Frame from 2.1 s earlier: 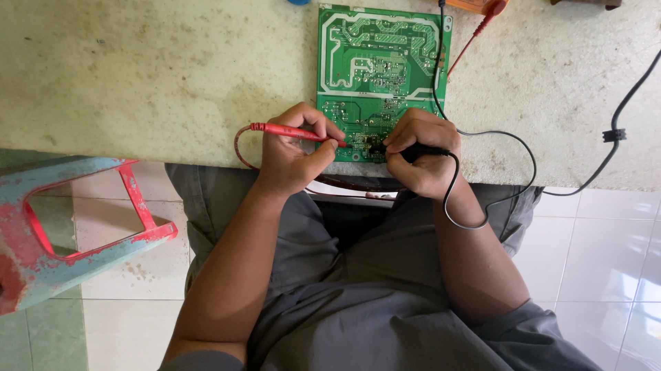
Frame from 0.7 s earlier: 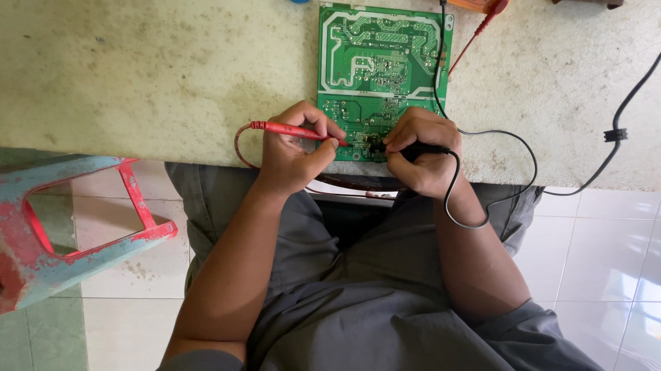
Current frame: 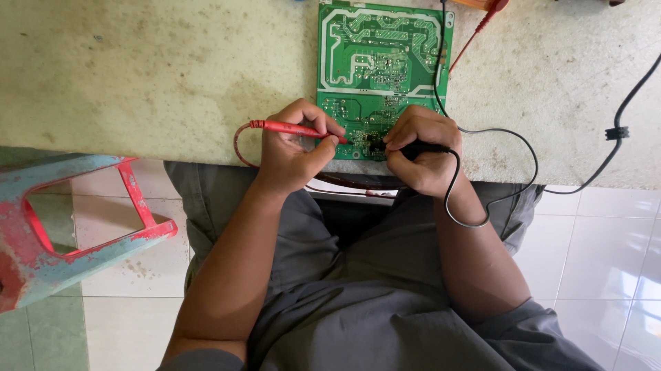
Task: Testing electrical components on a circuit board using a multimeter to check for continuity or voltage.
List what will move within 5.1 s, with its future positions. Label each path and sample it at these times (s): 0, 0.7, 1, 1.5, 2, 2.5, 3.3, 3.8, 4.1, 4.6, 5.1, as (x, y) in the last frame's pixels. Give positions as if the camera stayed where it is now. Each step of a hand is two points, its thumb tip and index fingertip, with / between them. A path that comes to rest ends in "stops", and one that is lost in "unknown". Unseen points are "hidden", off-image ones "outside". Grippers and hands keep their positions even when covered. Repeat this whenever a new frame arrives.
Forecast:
red multimeter probe: (299, 130) (298, 129) (299, 129) (299, 129) (299, 130) (300, 133) (310, 142) stops
left hand: (338, 139)/(323, 137) (338, 139)/(323, 136) (337, 139)/(322, 136) (338, 139)/(322, 137) (337, 139)/(324, 137) (340, 142)/(325, 139) (349, 150)/(336, 151) stops

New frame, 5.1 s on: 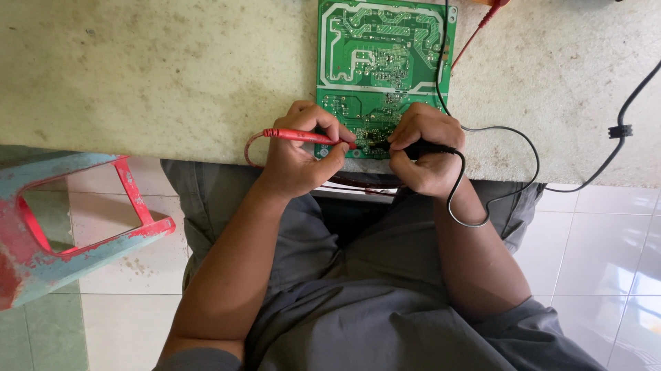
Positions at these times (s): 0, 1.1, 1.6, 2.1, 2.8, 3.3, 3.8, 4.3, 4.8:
red multimeter probe: (310, 137) (303, 137) (303, 136) (304, 135) (304, 134) (304, 135) (304, 135) (293, 126) (296, 128)
left hand: (346, 147)/(335, 147) (342, 140)/(326, 141) (341, 140)/(326, 141) (341, 139)/(326, 140) (341, 139)/(327, 139) (341, 140)/(326, 139) (341, 139)/(326, 139) (335, 131)/(319, 130) (335, 131)/(320, 130)

